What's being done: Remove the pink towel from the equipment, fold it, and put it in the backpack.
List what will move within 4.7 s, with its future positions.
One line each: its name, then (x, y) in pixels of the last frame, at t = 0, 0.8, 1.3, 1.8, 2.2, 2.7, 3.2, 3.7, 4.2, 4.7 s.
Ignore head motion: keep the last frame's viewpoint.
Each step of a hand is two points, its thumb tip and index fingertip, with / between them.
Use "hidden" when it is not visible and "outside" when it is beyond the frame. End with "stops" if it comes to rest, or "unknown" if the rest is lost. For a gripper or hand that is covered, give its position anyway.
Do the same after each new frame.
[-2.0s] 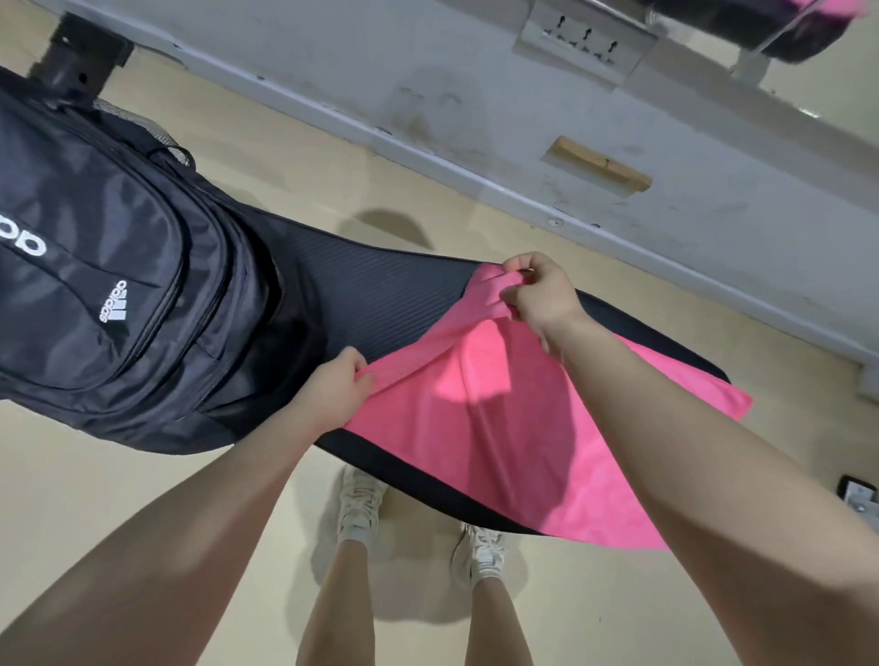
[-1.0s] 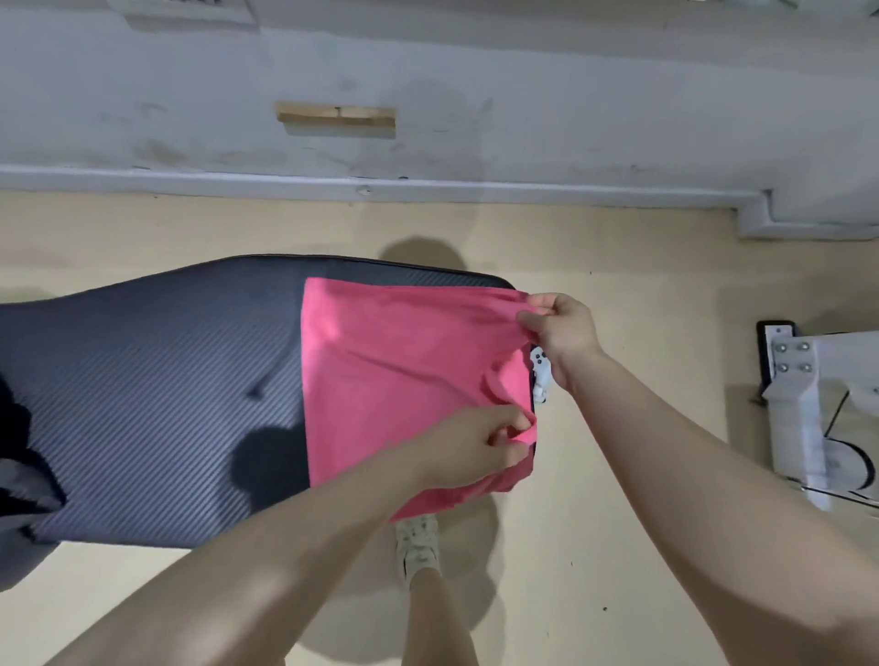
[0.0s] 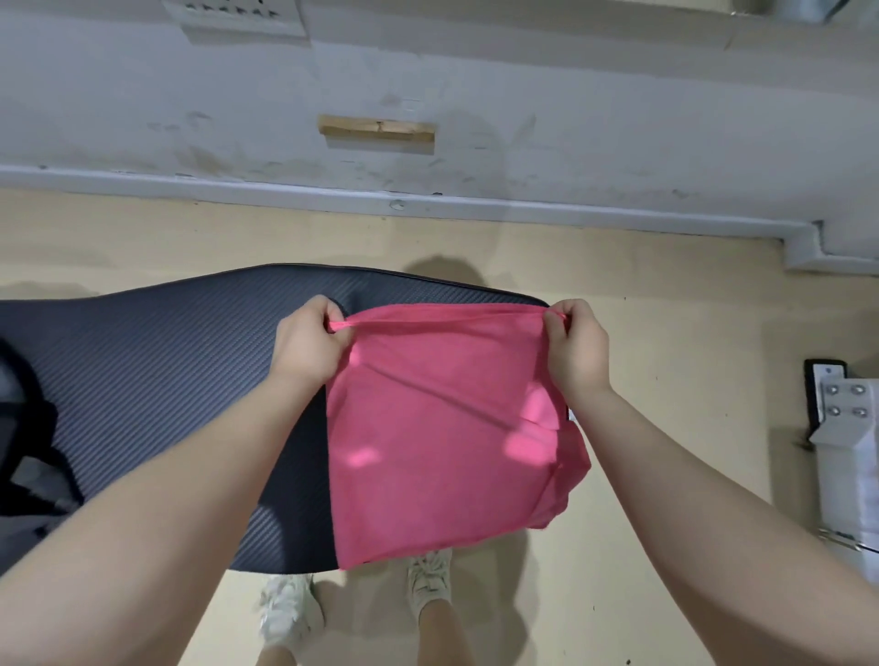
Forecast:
pink towel: (446, 428) (356, 644) (363, 455) (361, 431) (338, 472) (343, 463) (340, 472) (332, 495) (336, 485) (339, 472)
left hand: (347, 324)/(341, 328) (111, 526)/(105, 588) (233, 315)/(243, 318) (256, 385)/(243, 356) (285, 599)/(283, 546) (256, 566)/(280, 524) (229, 569)/(246, 556) (222, 585)/(231, 571) (280, 535)/(295, 483) (281, 603)/(286, 504)
right hand: (554, 315)/(546, 317) (478, 509)/(463, 520) (461, 312)/(455, 320) (474, 377)/(486, 344) (457, 518)/(461, 504) (463, 521)/(464, 513) (509, 523)/(491, 520) (457, 551)/(470, 530) (351, 561)/(359, 495) (456, 536)/(449, 478)

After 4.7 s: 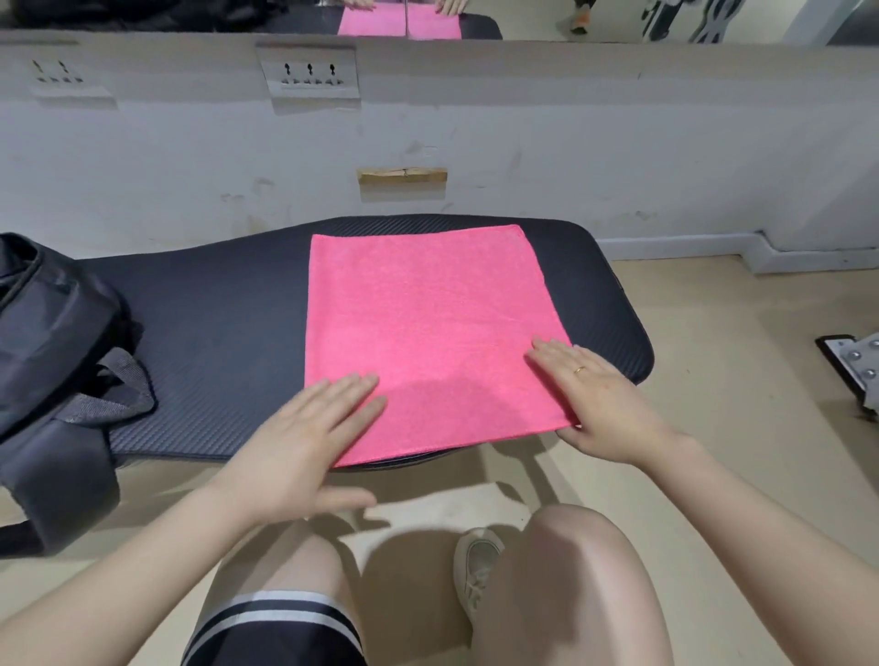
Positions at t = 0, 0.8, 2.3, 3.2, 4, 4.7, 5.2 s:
pink towel: (429, 341) (439, 355) (427, 334) (414, 331) (388, 329) (409, 320) (418, 328)
left hand: (384, 478)/(374, 391) (329, 347)/(334, 363) (382, 323)/(335, 279) (496, 333)/(473, 277) (338, 337)/(284, 317) (414, 273)/(405, 273) (450, 342)/(404, 274)
right hand: (556, 423)/(534, 353) (575, 349)/(575, 346) (499, 301)/(512, 265) (513, 306)/(520, 296) (434, 285)/(425, 264) (405, 316)/(390, 291) (434, 322)/(411, 277)

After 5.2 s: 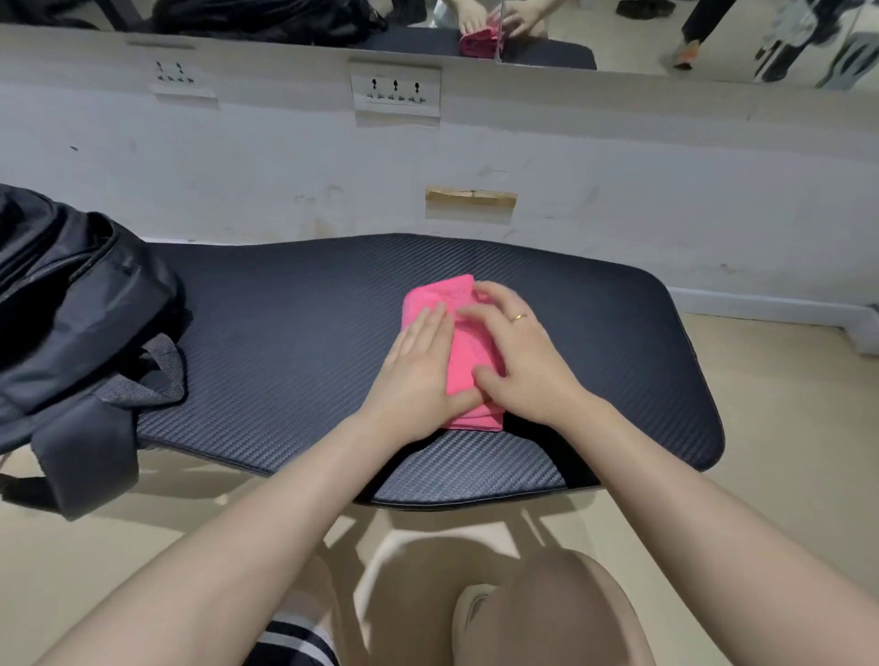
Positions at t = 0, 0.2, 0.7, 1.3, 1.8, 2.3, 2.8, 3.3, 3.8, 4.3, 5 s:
pink towel: (460, 353) (453, 357) (455, 348) (387, 356) (360, 374) (389, 375) stops
black Adidas backpack: (76, 316) (76, 316) (76, 316) (76, 316) (76, 316) outside outside outside outside (38, 319) (97, 345)
left hand: (486, 385)/(449, 303) (490, 397)/(422, 290) (471, 432)/(462, 375) (295, 301)/(308, 304) (169, 342)/(201, 335) (1, 379)/outside outside outside outside outside outside
right hand: (472, 361)/(456, 308) (468, 373)/(446, 314) (476, 334)/(455, 313) (348, 319)/(377, 341) (271, 288)/(274, 278) (93, 273)/(41, 229) outside outside outside/(31, 202) outside outside

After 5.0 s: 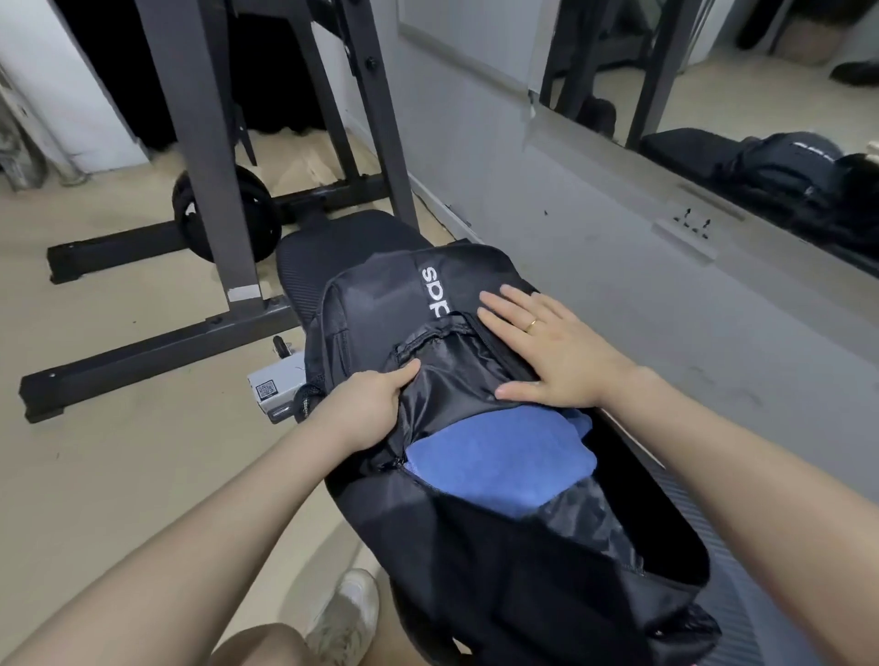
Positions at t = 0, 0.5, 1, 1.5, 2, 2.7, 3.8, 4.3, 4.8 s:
pink towel: outside outside outside outside (533, 432) (472, 396) (477, 391) (476, 420) hidden
black Adidas backpack: (481, 453) (481, 455) (459, 457) (460, 456) (463, 447) (468, 456) (467, 456) (468, 459) (475, 411)
left hand: (394, 380)/(421, 353) (484, 417)/(486, 359) (520, 450)/(488, 372) (507, 435)/(490, 374) (459, 428)/(470, 361) (455, 328)/(451, 306) (458, 345)/(443, 332) (467, 394)/(453, 381) (514, 20)/(477, 132)
right hand: (487, 384)/(480, 312) (482, 365)/(480, 310) (678, 595)/(698, 619) outside (581, 414)/(604, 381) (482, 371)/(532, 345) (534, 477)/(483, 420) (556, 471)/(543, 447) unknown

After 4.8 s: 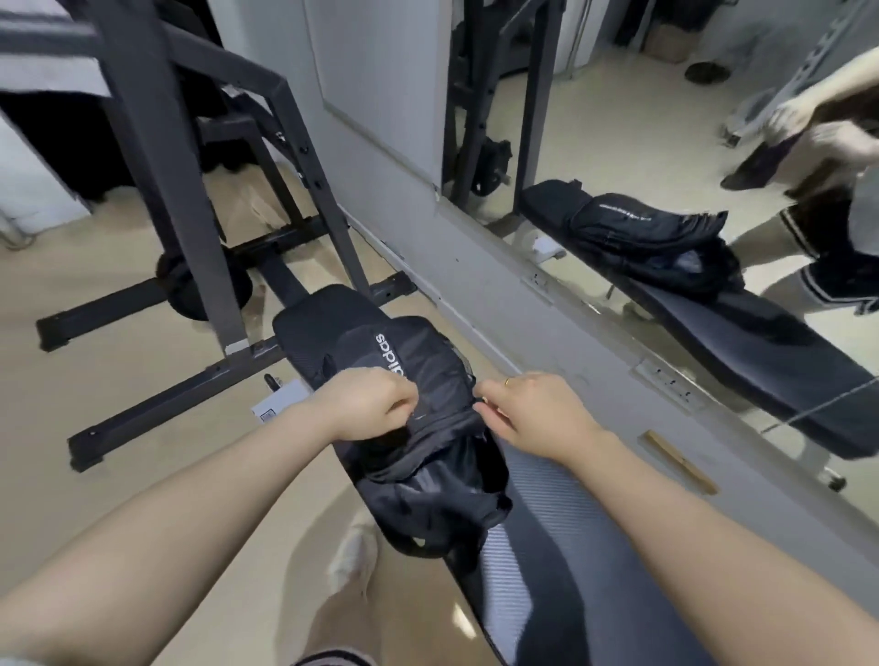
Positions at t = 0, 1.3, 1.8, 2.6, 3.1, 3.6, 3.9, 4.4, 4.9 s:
left hand: (409, 401)/(405, 409) outside outside outside outside outside outside outside outside
right hand: (478, 398)/(491, 409) outside outside outside outside outside outside outside outside

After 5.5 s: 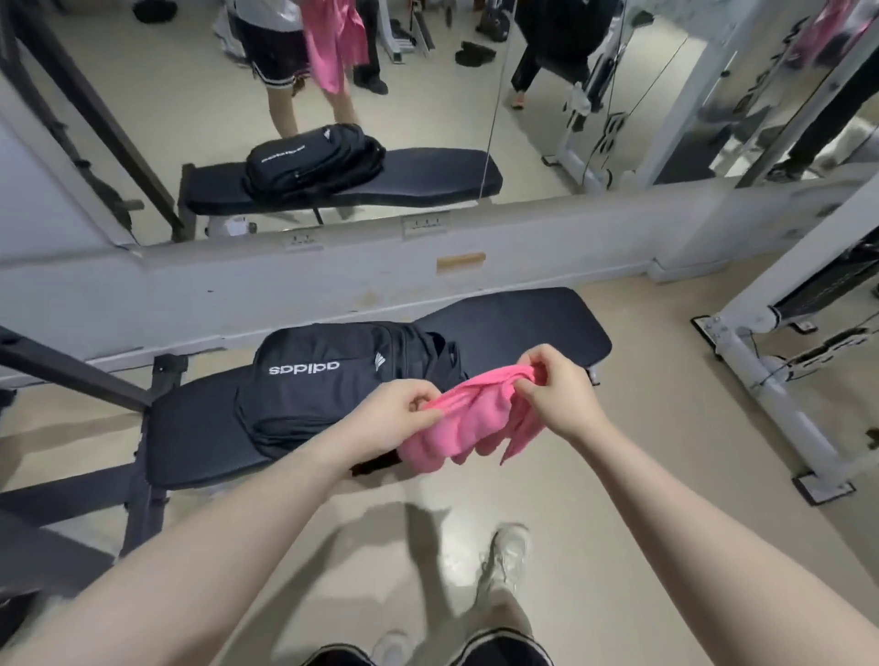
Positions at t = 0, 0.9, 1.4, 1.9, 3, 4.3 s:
pink towel: (474, 416) (562, 271) (515, 317) (510, 293) (519, 305) (519, 311)
left hand: (442, 410)/(444, 414) (519, 296)/(521, 299) (472, 325)/(473, 324) (469, 303)/(473, 305) (549, 352)/(547, 353) (485, 368)/(463, 363)
right hand: (518, 381)/(518, 373) (571, 295)/(569, 297) (537, 298)/(534, 301) (479, 317)/(470, 306) (566, 339)/(572, 326) (472, 312)/(461, 311)

